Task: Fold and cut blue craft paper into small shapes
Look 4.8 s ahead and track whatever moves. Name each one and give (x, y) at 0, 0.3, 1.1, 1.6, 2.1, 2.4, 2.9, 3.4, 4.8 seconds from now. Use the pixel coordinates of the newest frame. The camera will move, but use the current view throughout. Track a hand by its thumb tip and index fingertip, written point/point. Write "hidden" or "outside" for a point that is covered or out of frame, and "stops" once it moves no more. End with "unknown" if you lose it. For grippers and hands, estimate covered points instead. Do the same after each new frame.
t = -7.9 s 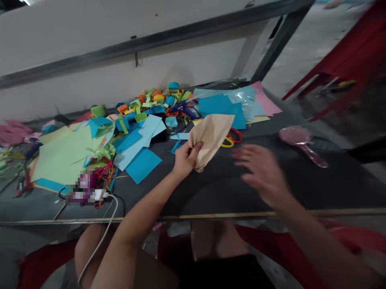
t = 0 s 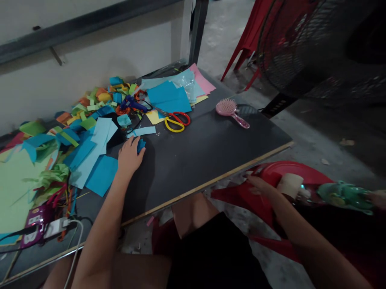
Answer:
folded blue craft paper: (141, 145) (140, 142) (142, 139) (140, 140) (143, 138) (144, 141) (145, 141) (150, 147) (141, 141)
left hand: (144, 148)/(139, 138) (146, 141)/(138, 137) (139, 139)/(137, 130) (126, 136)/(134, 131) (126, 137)/(140, 142) (145, 143)/(136, 135) (142, 142)/(139, 140) (149, 146)/(144, 144) (137, 140)/(137, 142)
right hand: (235, 178)/(235, 184) (234, 244)/(229, 249) (143, 139)/(142, 135) (141, 139)/(143, 135) (143, 135)/(145, 136) (143, 134)/(146, 142) (141, 137)/(143, 140) (144, 141)/(146, 143) (142, 137)/(146, 144)

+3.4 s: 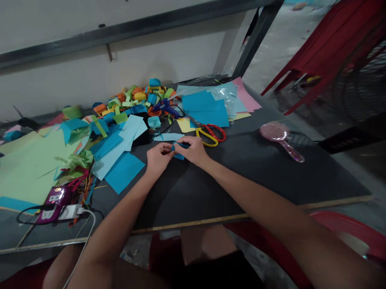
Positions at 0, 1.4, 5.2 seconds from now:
folded blue craft paper: (177, 153) (169, 144) (168, 147)
left hand: (176, 151)/(171, 147) (165, 141)/(163, 144) (173, 153)/(169, 138)

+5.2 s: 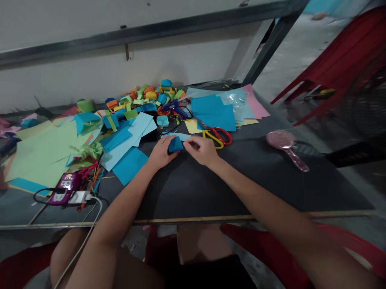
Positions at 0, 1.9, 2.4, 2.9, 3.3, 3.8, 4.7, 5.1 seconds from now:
folded blue craft paper: (176, 145) (178, 147) (181, 147) (179, 148) (178, 145) (184, 143) (185, 146) (180, 144)
left hand: (179, 152)/(177, 137) (169, 136)/(170, 145) (170, 136)/(170, 145) (171, 136)/(170, 147) (173, 139)/(167, 127) (171, 144)/(179, 134) (180, 146)/(171, 127) (178, 145)/(170, 131)

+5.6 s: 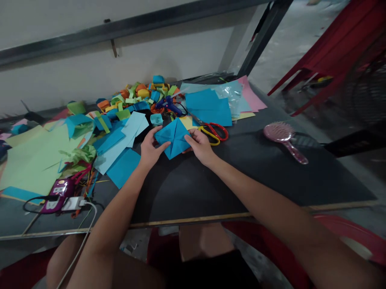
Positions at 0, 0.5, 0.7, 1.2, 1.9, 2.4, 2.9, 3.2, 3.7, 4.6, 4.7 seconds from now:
folded blue craft paper: (174, 139) (177, 145) (175, 145) (176, 145) (178, 145) (174, 149) (171, 148) (173, 145) (169, 147) (171, 136) (173, 139)
left hand: (170, 143)/(161, 127) (166, 135)/(162, 130) (165, 135)/(161, 130) (167, 140)/(157, 125) (177, 148)/(171, 130) (168, 144)/(166, 134) (162, 138)/(161, 133) (165, 140)/(160, 126) (159, 133)/(151, 148) (151, 132)/(143, 145) (155, 137)/(149, 143)

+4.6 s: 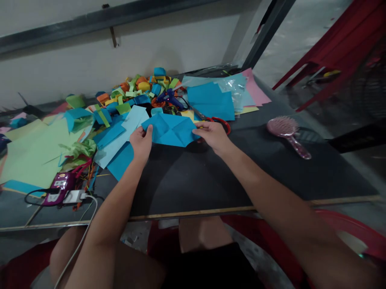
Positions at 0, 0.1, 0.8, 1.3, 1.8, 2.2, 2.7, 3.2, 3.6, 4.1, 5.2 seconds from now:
folded blue craft paper: (171, 130) (173, 133) (174, 140) (174, 139) (174, 140) (173, 140) (174, 140) (173, 140) (172, 140) (172, 141) (179, 155)
left hand: (151, 126)/(143, 139) (155, 131)/(150, 137) (176, 153)/(176, 147) (169, 149)/(169, 152) (167, 146)/(163, 148) (167, 146)/(162, 148) (165, 149)/(170, 147) (180, 166)/(173, 148) (181, 167)/(172, 148) (181, 166)/(159, 151) (177, 160)/(163, 137)
right hand: (192, 131)/(191, 127) (193, 132)/(191, 124) (184, 155)/(179, 148) (183, 144)/(186, 148) (182, 142)/(189, 145) (182, 142)/(189, 145) (182, 141)/(180, 141) (178, 155)/(171, 144) (182, 160)/(177, 146) (185, 162)/(181, 147) (189, 142)/(179, 142)

